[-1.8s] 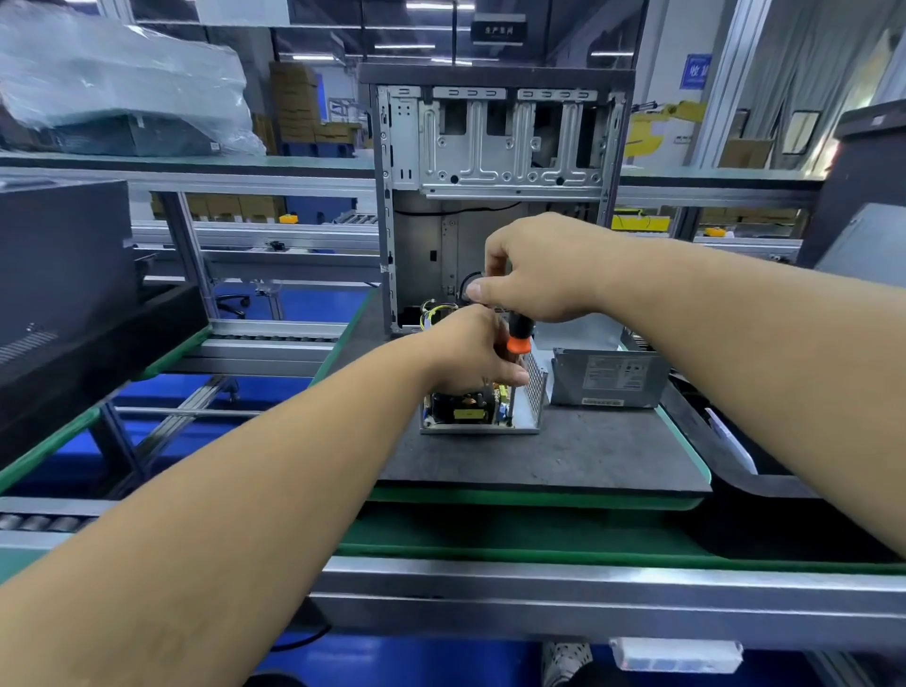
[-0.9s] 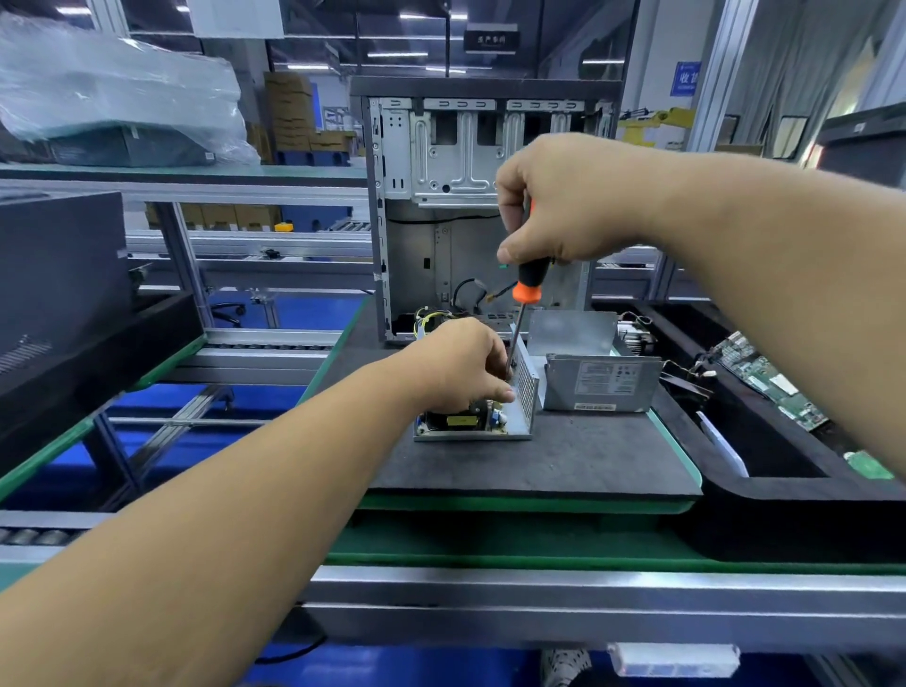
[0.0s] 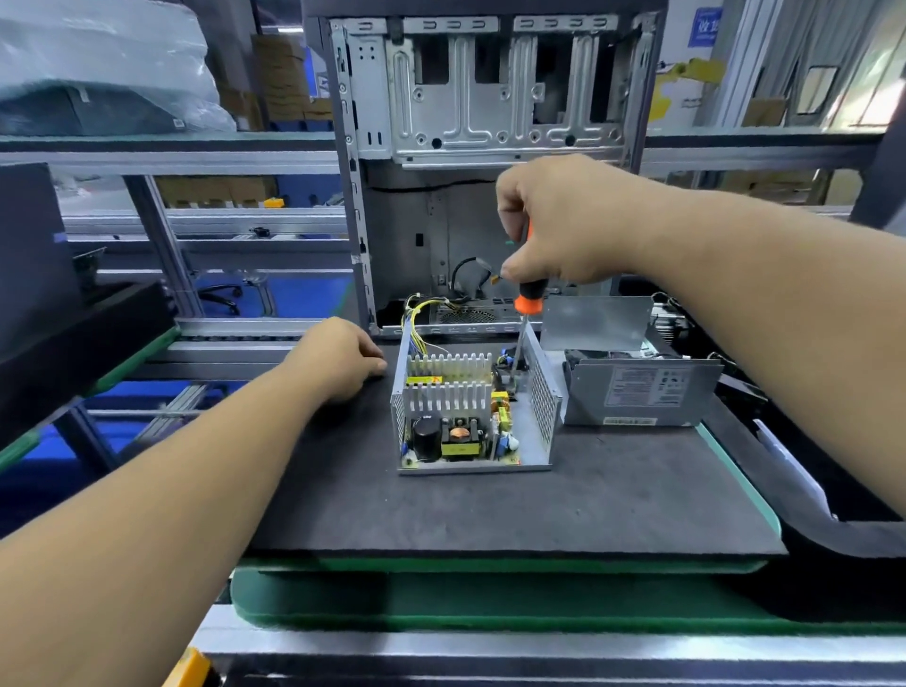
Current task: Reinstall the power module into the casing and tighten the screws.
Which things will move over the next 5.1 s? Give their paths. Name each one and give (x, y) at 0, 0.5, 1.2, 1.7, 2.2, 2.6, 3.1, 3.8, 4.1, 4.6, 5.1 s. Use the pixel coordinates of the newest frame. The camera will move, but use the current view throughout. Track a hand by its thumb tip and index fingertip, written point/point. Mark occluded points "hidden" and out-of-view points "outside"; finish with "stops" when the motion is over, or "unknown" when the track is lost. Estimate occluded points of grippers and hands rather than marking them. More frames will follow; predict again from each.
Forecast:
orange and black screwdriver: (531, 296) (530, 303) (528, 302) (524, 305) (526, 299) (520, 295) (520, 294) (507, 294) (517, 286) (510, 247) (510, 294)
left hand: (383, 364)/(383, 369) (491, 316)/(495, 309) (523, 341)/(505, 349) (520, 341)/(501, 348) (524, 336)/(506, 347) (524, 328)/(511, 335) (531, 329)/(520, 322) (550, 314)/(528, 318) (529, 306)/(509, 307) (537, 316)/(523, 303) (532, 319)/(527, 294)
right hand: (511, 274)/(520, 240) (514, 279)/(519, 247) (510, 278)/(520, 248) (506, 283)/(514, 252) (474, 231)/(511, 215) (528, 251)/(496, 236) (509, 242)/(506, 210) (487, 243)/(502, 220) (522, 232)/(504, 191) (487, 258)/(493, 193) (494, 259)/(503, 190)

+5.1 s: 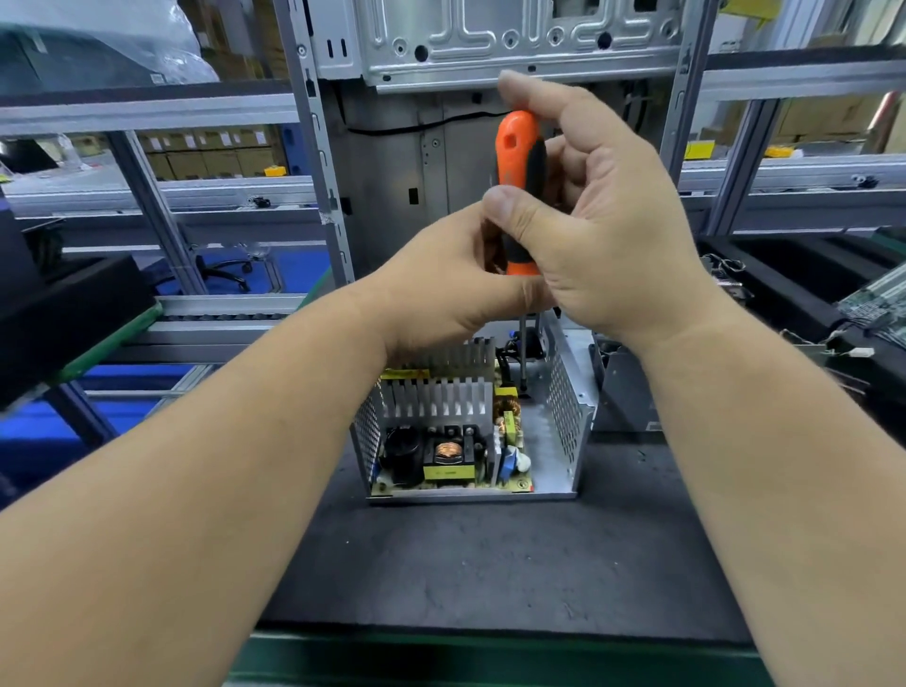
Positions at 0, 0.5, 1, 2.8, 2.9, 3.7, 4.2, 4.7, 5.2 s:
orange and black screwdriver: (520, 255) (522, 253) (527, 257) hidden (678, 129) (905, 160) outside outside outside
power supply circuit board with cables: (449, 426) (449, 426) (449, 426) (449, 426) (449, 426) (449, 426) (426, 318) (370, 347) (445, 513)
perforated metal power supply casing base: (542, 443) (542, 443) (542, 443) (542, 443) (542, 443) (542, 434) (608, 335) hidden outside
left hand: (551, 290)/(543, 255) (555, 286)/(540, 256) (555, 298)/(539, 274) (330, 325)/(322, 337) (339, 332)/(336, 344) (372, 343)/(383, 333) (315, 222)/(310, 196) (325, 370)/(259, 259) (489, 381)/(497, 407)

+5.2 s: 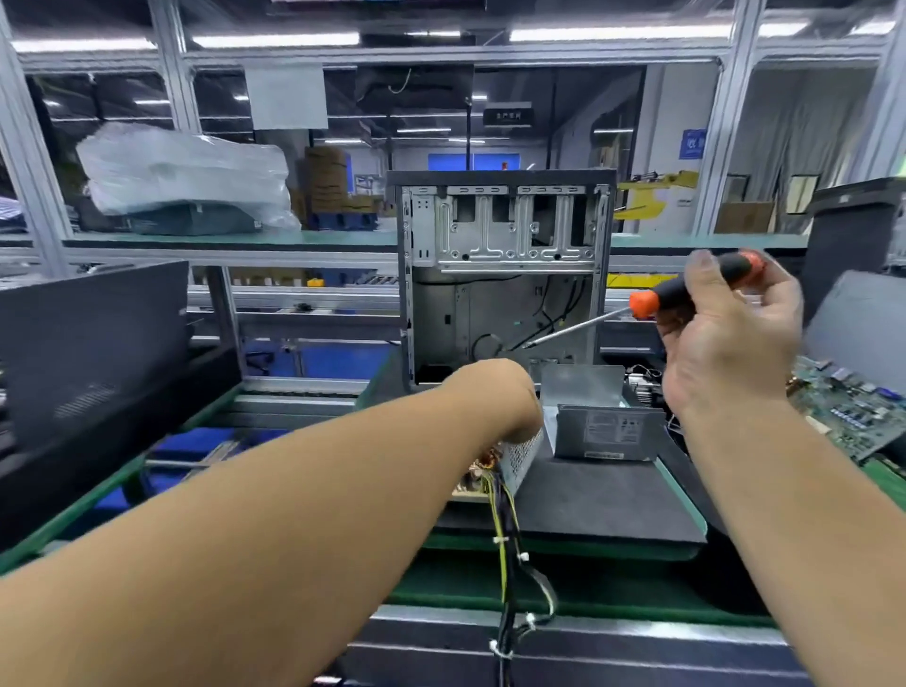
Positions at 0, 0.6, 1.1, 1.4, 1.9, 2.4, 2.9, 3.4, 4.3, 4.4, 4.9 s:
orange and black screwdriver: (660, 297) (633, 288) (465, 384) (453, 401) (453, 408) (456, 408) (451, 401) (452, 403) (463, 395) (468, 390) (490, 335)
perforated metal power supply casing base: (518, 460) (533, 451) (480, 483) stops
left hand: (501, 410)/(504, 419) (503, 410)/(490, 420) (465, 418)/(459, 418) (461, 433)/(446, 434) (462, 435)/(448, 439) (460, 431)/(451, 436) (473, 432)/(439, 440) (484, 432)/(456, 433) (466, 450)/(463, 423) (458, 454)/(464, 423) (480, 424)/(462, 428)
right hand: (689, 258)/(727, 255) (660, 243)/(713, 220) (444, 351)/(464, 307) (429, 371)/(446, 328) (432, 377)/(443, 333) (427, 374)/(460, 339) (412, 342)/(455, 356) (409, 354)/(454, 359) (445, 364)/(453, 350) (450, 359)/(459, 344) (478, 298)/(489, 283)

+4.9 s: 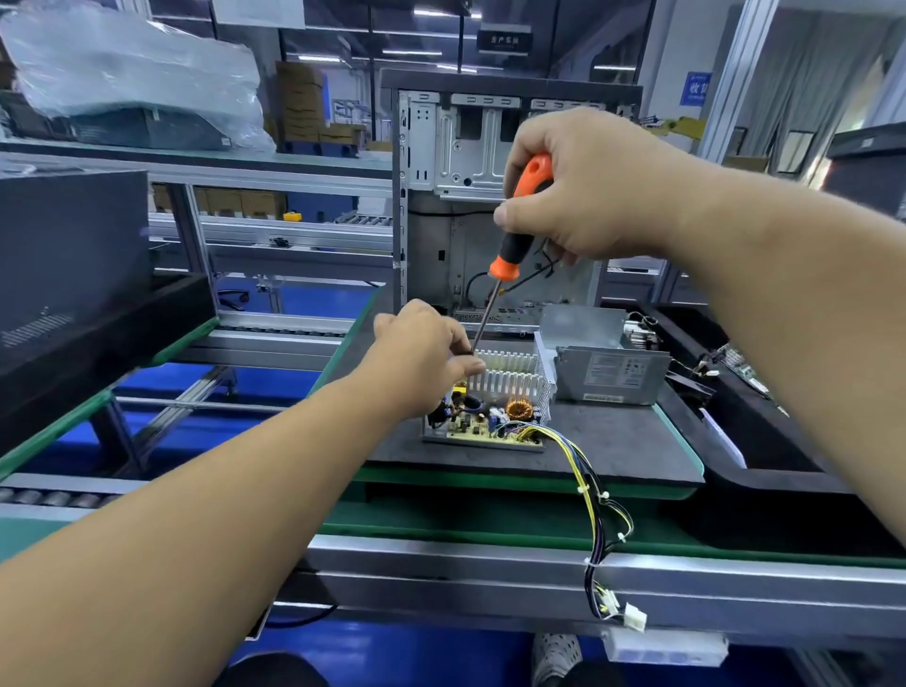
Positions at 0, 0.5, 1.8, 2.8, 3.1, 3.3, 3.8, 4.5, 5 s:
orange and black screwdriver: (510, 258) (588, 295) (550, 334) (549, 329) (546, 342) (544, 346) stops
left hand: (484, 360)/(464, 365) (409, 347)/(404, 355) (545, 384)/(530, 385) (533, 414)/(526, 409) (514, 375)/(515, 386) (510, 373)/(513, 382) (508, 376)/(512, 380) (527, 378)/(542, 375) (495, 389)/(513, 390)
right hand: (499, 212)/(512, 196) (579, 255)/(593, 241) (532, 297)/(537, 285) (533, 290)/(536, 274) (531, 310)/(535, 292) (530, 315)/(532, 296) (535, 326)/(538, 304) (511, 289)/(540, 307) (536, 328)/(519, 304)

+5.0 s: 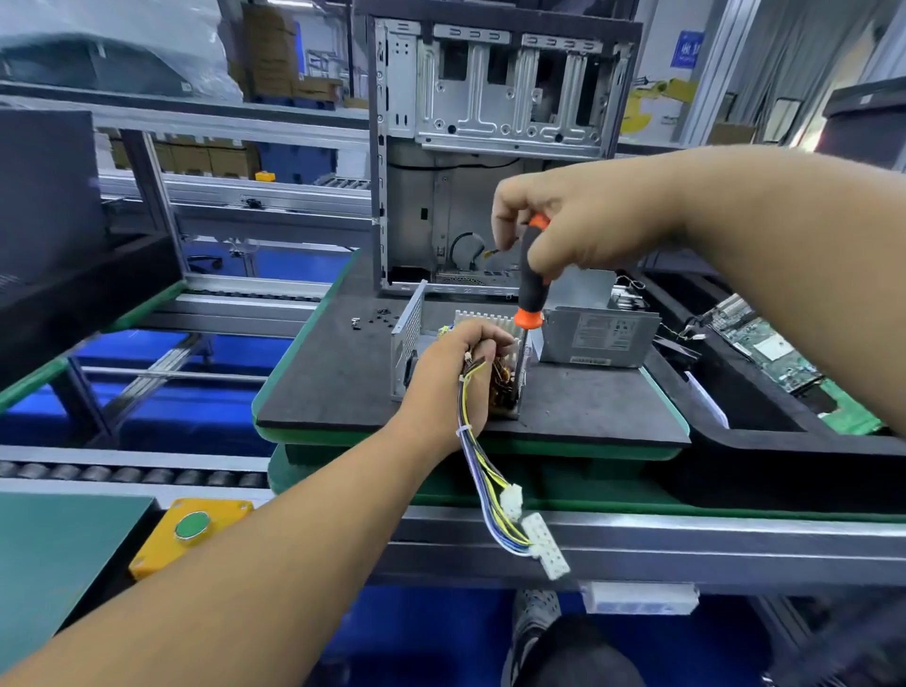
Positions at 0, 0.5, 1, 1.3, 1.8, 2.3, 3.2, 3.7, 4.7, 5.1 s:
orange and black screwdriver: (531, 307) (538, 308) (527, 309) (529, 309) (541, 290) (568, 150) (561, 187) (697, 326) hidden hidden
power supply circuit board with cables: (503, 378) (503, 378) (503, 378) (503, 378) (503, 378) (503, 378) (503, 378) (503, 378) (469, 373) (467, 339)
perforated metal power supply casing base: (412, 346) (412, 346) (412, 346) (412, 346) (412, 346) (412, 346) (412, 346) (412, 346) (427, 335) (470, 390)
left hand: (481, 349)/(500, 351) (471, 350)/(496, 349) (471, 350)/(498, 349) (471, 350)/(498, 349) (473, 349)/(498, 349) (509, 376)/(521, 346) (430, 236)/(426, 252) (380, 311)/(376, 319) (420, 321)/(427, 283) (401, 292)/(428, 287)
right hand: (526, 281)/(508, 255) (499, 255)/(537, 245) (537, 277)/(511, 259) (529, 277)/(505, 255) (530, 259)/(533, 240) (578, 115)/(593, 94) (591, 168)/(606, 159) (689, 344)/(704, 334) (460, 362)/(473, 308) (473, 333)/(461, 280)

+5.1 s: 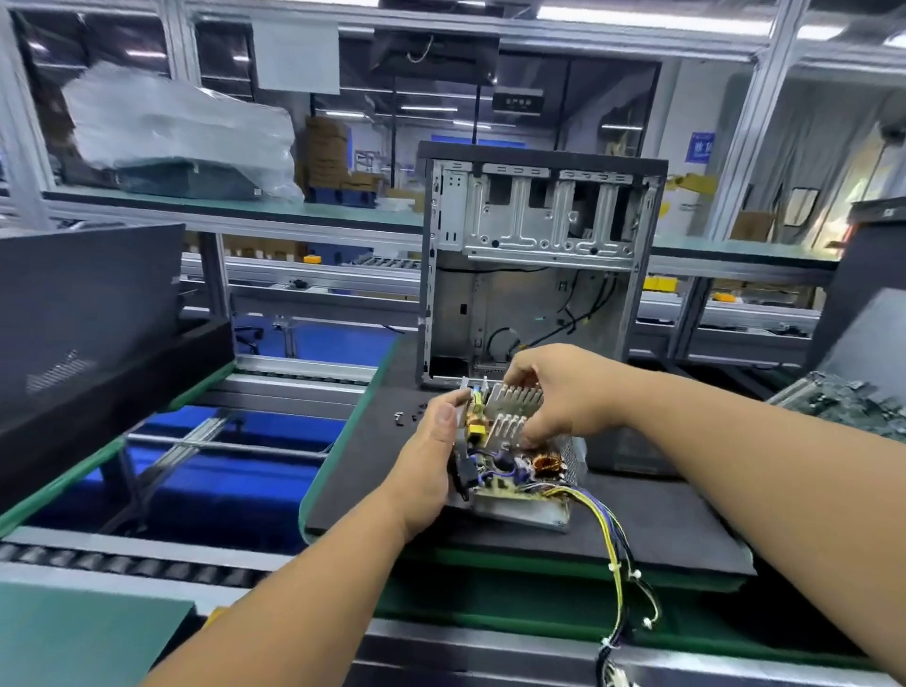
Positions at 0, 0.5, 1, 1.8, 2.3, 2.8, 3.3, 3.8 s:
power supply circuit board with cables: (512, 450) (520, 369) (592, 275) (542, 368) (522, 409) (516, 420) (509, 432) (526, 440)
perforated metal power supply casing base: (517, 506) (510, 477) (450, 492) (417, 476) stops
left hand: (451, 404)/(473, 395) (440, 398)/(471, 401) (378, 466)/(401, 412) (461, 306)/(444, 299) (442, 341)/(446, 341) unknown
right hand: (519, 445)/(505, 388) (523, 373)/(527, 322) (580, 252)/(605, 265) (549, 337)/(534, 372) (525, 378)/(522, 412) unknown

